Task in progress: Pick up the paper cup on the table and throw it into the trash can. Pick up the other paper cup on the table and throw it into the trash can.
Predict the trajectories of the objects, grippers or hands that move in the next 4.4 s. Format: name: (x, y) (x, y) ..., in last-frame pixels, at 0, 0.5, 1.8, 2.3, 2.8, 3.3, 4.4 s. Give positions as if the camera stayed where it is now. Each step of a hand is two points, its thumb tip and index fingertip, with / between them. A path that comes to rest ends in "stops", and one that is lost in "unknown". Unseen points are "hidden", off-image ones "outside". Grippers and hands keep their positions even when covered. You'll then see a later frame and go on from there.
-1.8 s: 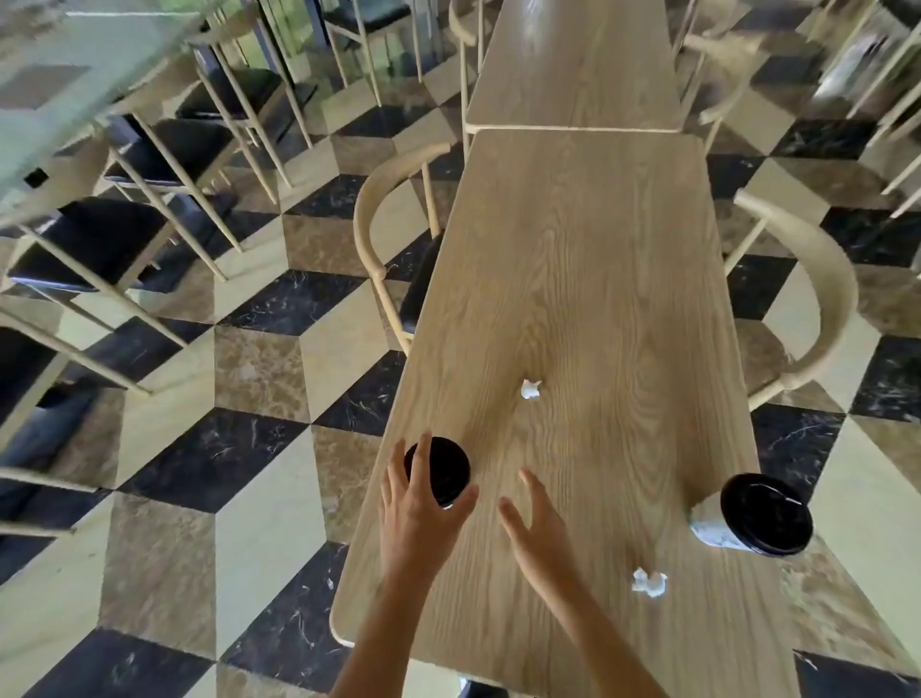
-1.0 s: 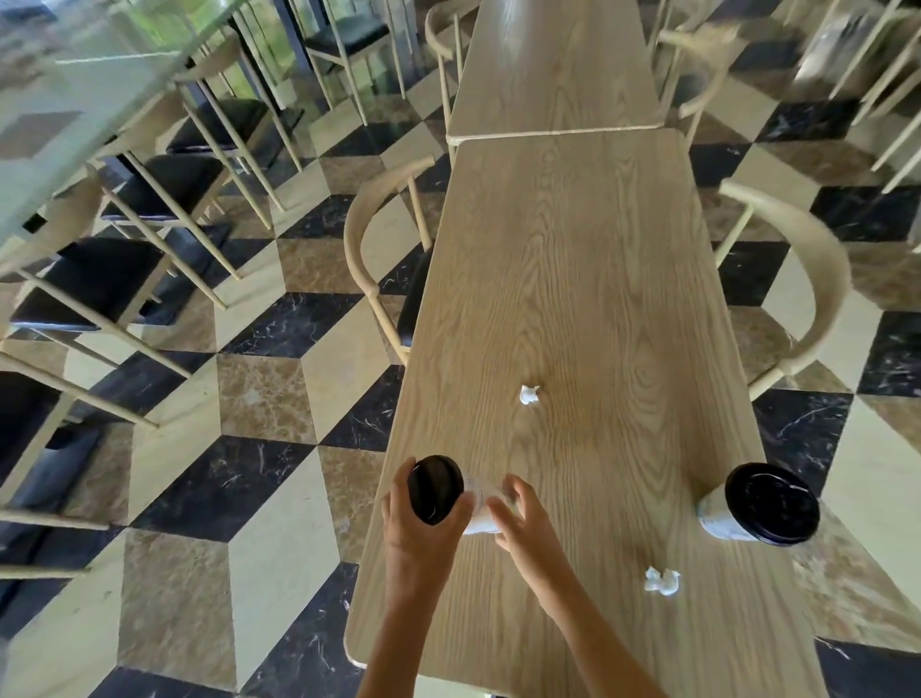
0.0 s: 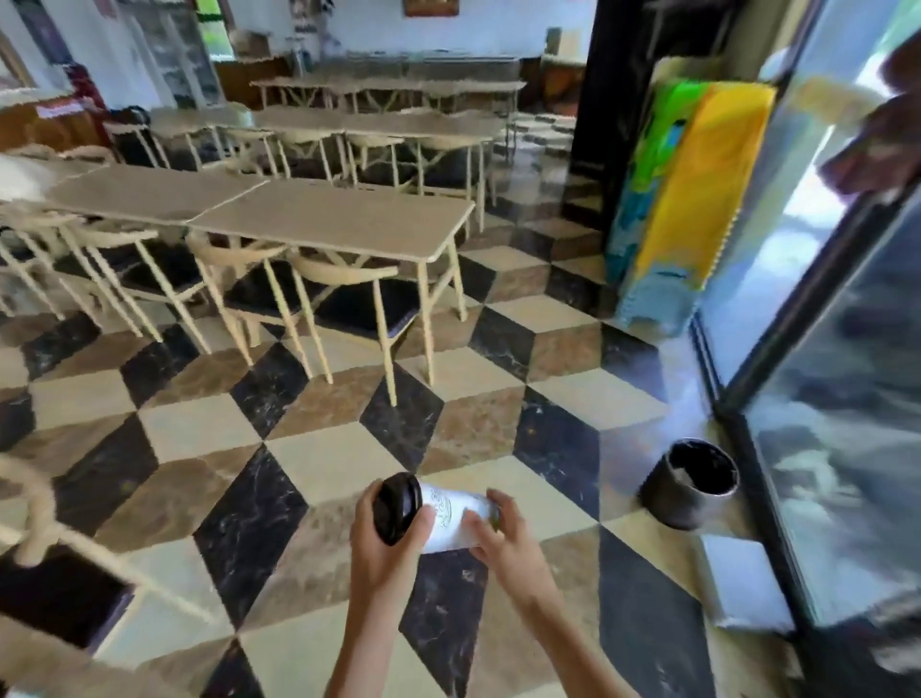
white paper cup with black lid: (436, 517) (678, 426) (728, 441) (697, 478) stops
left hand: (434, 508)/(409, 480) (691, 405)/(660, 382) (739, 403)/(723, 403) (710, 442)/(697, 442) (715, 428)/(701, 423) (778, 310)/(759, 302) (734, 147)/(697, 134)
right hand: (464, 513)/(480, 490) (712, 423)/(723, 426) (751, 423)/(761, 434) (718, 461)/(728, 476) (735, 445)/(744, 458) (799, 305)/(811, 317) (770, 131)/(764, 120)

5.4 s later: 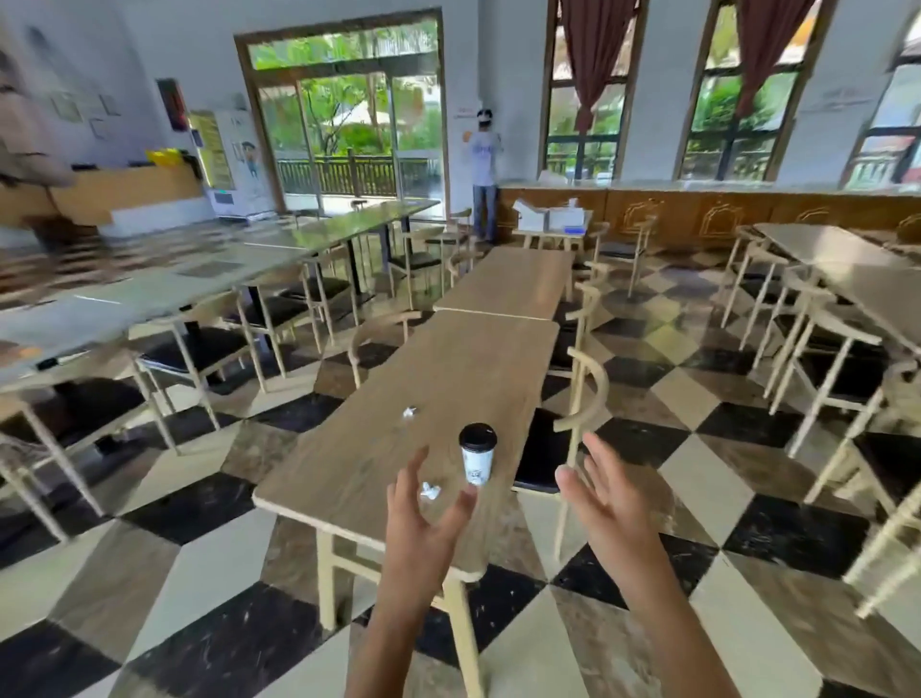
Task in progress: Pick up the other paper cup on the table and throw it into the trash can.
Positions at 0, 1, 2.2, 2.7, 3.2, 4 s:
white paper cup with black lid: (478, 453) (478, 453) (517, 417) (718, 551) outside hidden
left hand: (472, 488)/(431, 443) (489, 432)/(465, 415) (511, 386)/(503, 382) (699, 505)/(715, 498) outside unknown
right hand: (557, 468)/(579, 426) (498, 416)/(510, 416) (532, 415)/(552, 420) (735, 573)/(791, 608) unknown

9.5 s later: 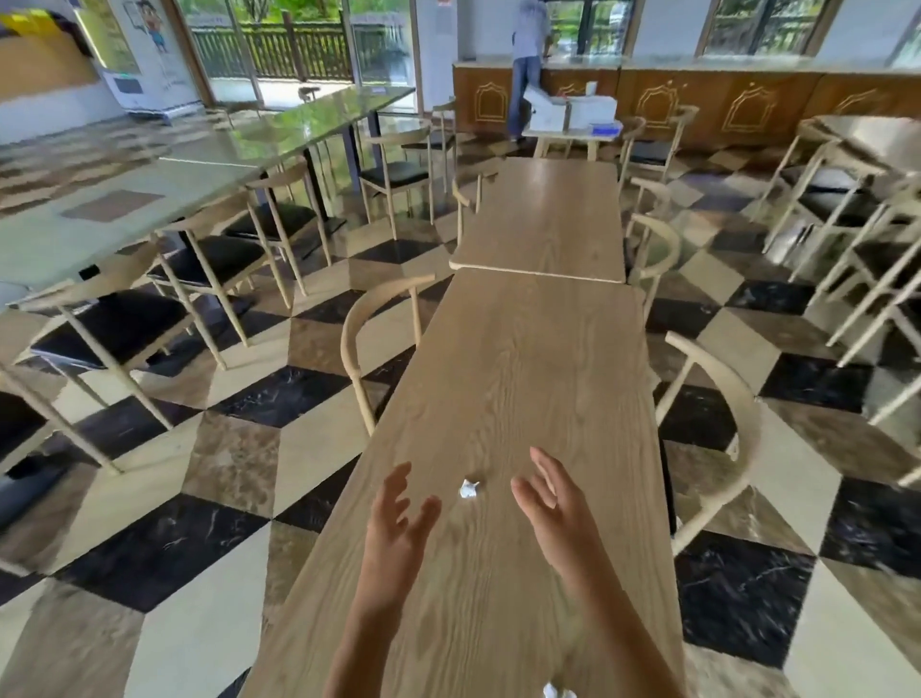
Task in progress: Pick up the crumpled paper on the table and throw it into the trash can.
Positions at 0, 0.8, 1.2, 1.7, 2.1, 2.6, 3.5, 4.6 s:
crumpled white paper: (469, 489) (467, 488) (463, 485) (514, 473) (742, 570) hidden hidden hidden
left hand: (440, 491)/(414, 462) (456, 488)/(454, 469) (464, 484)/(466, 468) (515, 472)/(518, 464) (760, 580)/(767, 580) unknown
right hand: (513, 478)/(530, 445) (463, 476)/(478, 470) (464, 479)/(457, 473) (510, 467)/(509, 455) (742, 580)/(730, 568) unknown

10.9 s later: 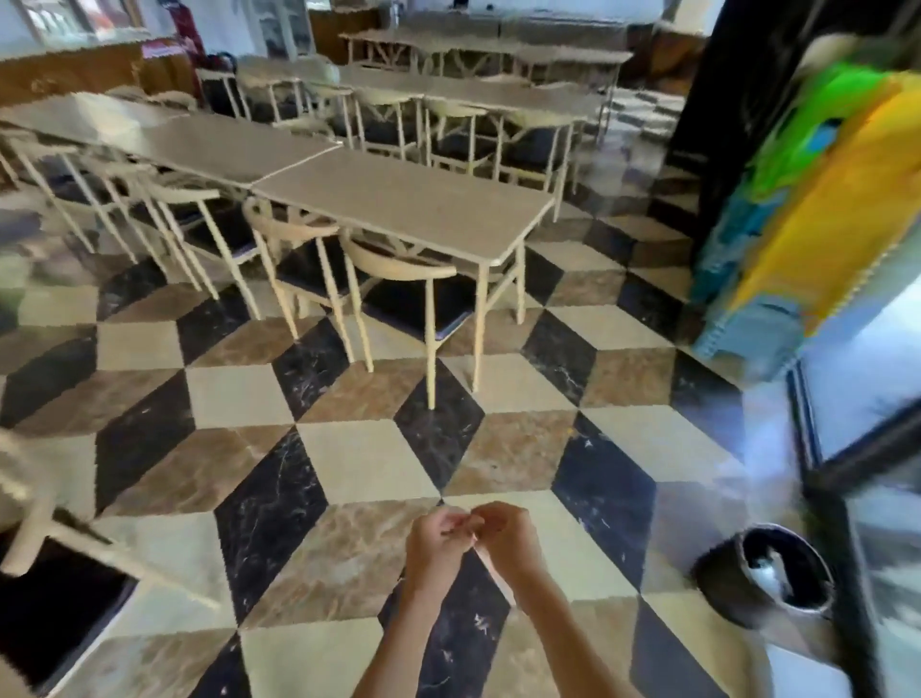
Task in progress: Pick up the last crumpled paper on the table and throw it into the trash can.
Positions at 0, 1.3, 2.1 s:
crumpled white paper: (473, 531) outside (813, 570)
left hand: (482, 525)/(476, 524) outside (821, 564)/(822, 565)
right hand: (485, 542)/(469, 544) outside (818, 566)/(819, 558)

